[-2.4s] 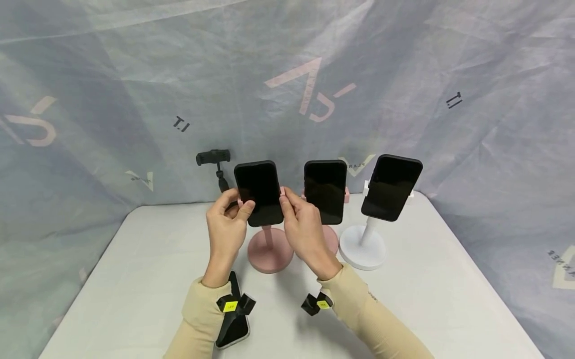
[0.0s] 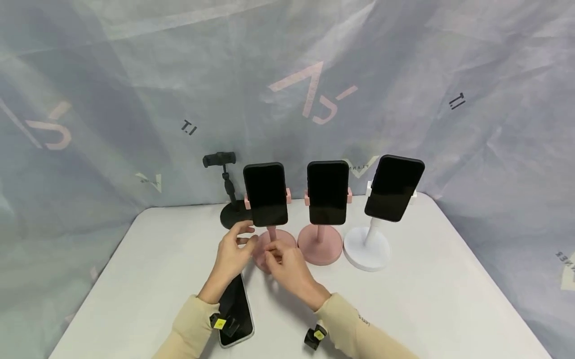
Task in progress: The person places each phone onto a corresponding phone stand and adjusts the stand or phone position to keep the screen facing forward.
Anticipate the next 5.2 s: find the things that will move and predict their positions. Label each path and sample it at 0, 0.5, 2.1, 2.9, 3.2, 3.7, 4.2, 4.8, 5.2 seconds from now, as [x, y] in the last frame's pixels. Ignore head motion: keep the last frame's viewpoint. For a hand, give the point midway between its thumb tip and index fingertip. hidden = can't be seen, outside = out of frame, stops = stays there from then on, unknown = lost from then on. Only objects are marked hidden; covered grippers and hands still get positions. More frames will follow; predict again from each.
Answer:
black phone stand: [229, 187] [229, 187] [227, 186] [223, 198] [221, 207] [218, 218] [219, 226] [218, 235] [218, 238]
left hand: [255, 228] [244, 214] [231, 183] [227, 193] [225, 201] [225, 215] [226, 226] [226, 236] [227, 239]
right hand: [265, 251] [243, 253] unknown

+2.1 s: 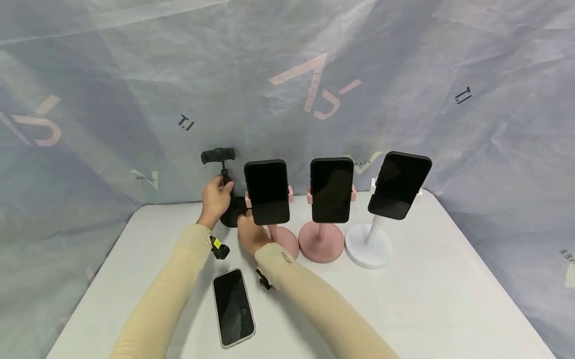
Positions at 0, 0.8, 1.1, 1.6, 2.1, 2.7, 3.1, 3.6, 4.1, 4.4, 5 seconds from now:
black phone stand: [226, 183] [222, 196] [220, 204] [218, 216] [218, 224] [218, 234] [218, 237] stops
smartphone in clear case: [234, 307] [234, 307] [234, 307] [234, 307] [234, 307] [234, 307] [234, 307] [234, 307] [234, 307] [234, 307] [235, 326]
left hand: [230, 180] [226, 191] [225, 198] [224, 213] [225, 224] [226, 235] [227, 238] [225, 245] [226, 276] [226, 287] [225, 293]

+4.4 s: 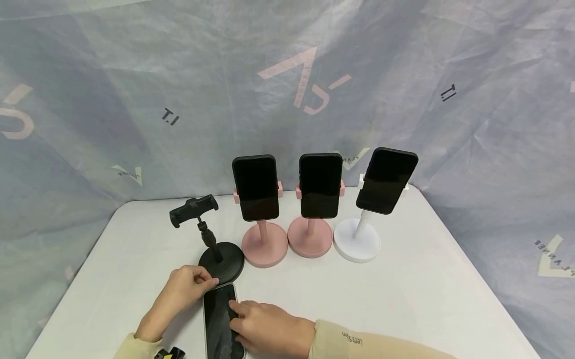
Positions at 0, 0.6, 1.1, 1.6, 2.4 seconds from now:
smartphone in clear case: [221, 324] [223, 326] [221, 328] [240, 308] [259, 255]
left hand: [214, 285] [214, 291] [218, 292] [232, 264] [232, 219]
right hand: [235, 334] [238, 350] [239, 347] [247, 283] [260, 260]

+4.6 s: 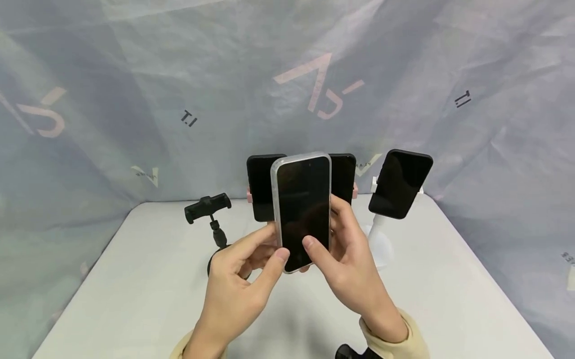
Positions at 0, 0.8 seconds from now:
smartphone in clear case: [303, 211] [290, 207]
left hand: [285, 240] [275, 228]

